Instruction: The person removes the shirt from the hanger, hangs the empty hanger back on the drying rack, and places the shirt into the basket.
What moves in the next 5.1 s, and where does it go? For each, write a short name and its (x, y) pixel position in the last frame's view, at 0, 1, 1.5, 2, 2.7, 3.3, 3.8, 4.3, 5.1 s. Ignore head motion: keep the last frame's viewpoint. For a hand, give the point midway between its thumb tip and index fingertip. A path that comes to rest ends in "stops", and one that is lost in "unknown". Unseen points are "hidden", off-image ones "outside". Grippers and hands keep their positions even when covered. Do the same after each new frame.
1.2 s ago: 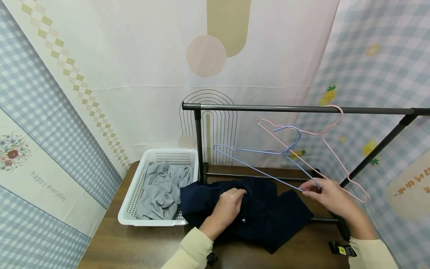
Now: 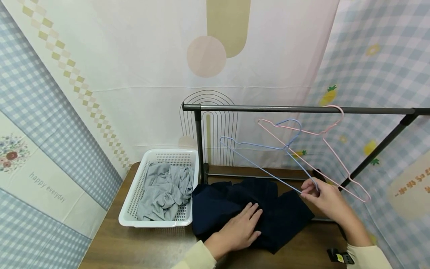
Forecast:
blue wire hanger: (278, 155) (305, 143) (309, 145) stops
left hand: (262, 220) (216, 198) (219, 200) (226, 207) (228, 206) (229, 205) stops
right hand: (303, 191) (324, 177) (328, 180) (330, 180) (334, 178) (287, 192) (284, 197) (278, 201) (252, 203)

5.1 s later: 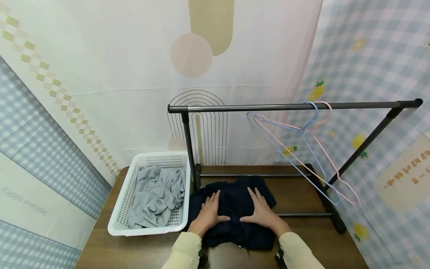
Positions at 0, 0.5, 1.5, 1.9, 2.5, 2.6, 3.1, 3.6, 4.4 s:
left hand: (226, 203) (229, 206) (227, 206) (226, 205) (223, 210) stops
right hand: (246, 202) (239, 208) (239, 206) (238, 211) (239, 211) (239, 212) (238, 206) (237, 212) (236, 210)

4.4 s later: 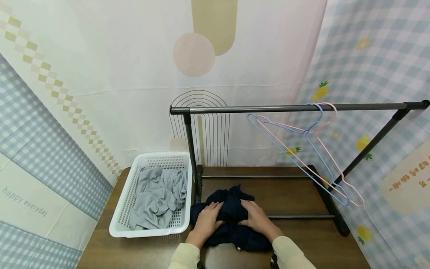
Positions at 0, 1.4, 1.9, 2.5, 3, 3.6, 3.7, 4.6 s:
navy blue shirt: (232, 217) (234, 215) (236, 211) (234, 209) (215, 209) (191, 207) (187, 205) (167, 191)
left hand: (225, 212) (225, 207) (227, 203) (220, 197) (200, 198) (178, 195) (175, 193) (163, 171)
right hand: (238, 211) (242, 207) (248, 198) (243, 195) (227, 199) (205, 197) (201, 195) (177, 180)

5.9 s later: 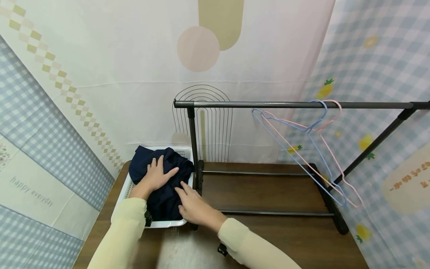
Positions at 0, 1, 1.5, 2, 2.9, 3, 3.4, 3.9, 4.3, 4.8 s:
left hand: (171, 161) (181, 174) (181, 176) (180, 174) (165, 155) (166, 158) (172, 166) (171, 164) (166, 160) (179, 185)
right hand: (179, 196) (241, 197) (242, 202) (241, 204) (245, 205) stops

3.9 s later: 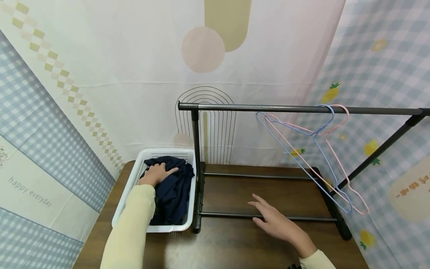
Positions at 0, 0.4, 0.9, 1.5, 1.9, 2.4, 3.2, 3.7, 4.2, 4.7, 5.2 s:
left hand: (172, 165) (167, 162) (181, 188) (180, 193) (181, 187) (182, 187) (181, 182) (195, 176) (192, 178) (188, 183) (189, 186)

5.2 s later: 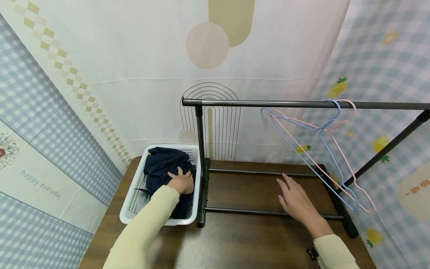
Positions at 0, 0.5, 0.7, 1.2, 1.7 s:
left hand: (193, 181) (194, 169) (197, 167) (194, 175) unknown

